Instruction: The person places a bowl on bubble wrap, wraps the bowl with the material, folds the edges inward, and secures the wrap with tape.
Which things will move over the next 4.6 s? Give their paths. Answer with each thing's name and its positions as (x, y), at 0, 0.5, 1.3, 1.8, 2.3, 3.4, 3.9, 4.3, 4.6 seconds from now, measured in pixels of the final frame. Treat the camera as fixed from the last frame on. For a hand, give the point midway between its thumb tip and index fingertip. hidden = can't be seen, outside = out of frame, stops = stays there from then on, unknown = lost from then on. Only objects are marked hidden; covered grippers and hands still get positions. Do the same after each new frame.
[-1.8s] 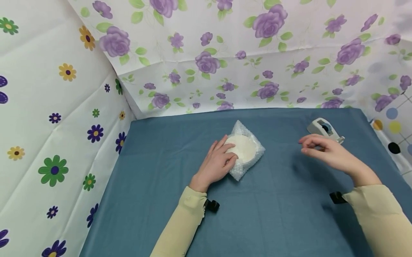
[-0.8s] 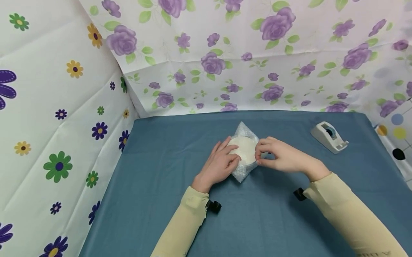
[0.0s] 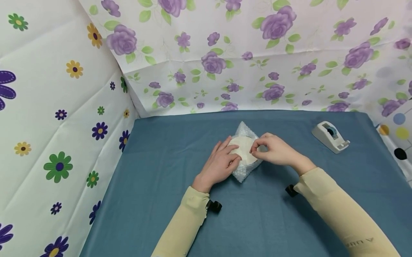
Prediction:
right hand: (249, 152) (243, 155) (244, 155) (246, 154) (253, 152) (261, 149) stops

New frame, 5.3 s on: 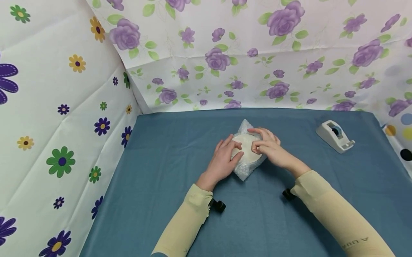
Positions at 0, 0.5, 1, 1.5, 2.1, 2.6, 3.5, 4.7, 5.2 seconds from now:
right hand: (254, 149) (251, 152) (250, 151) (249, 151) (249, 151) (249, 151) (249, 152) (248, 137) (250, 138)

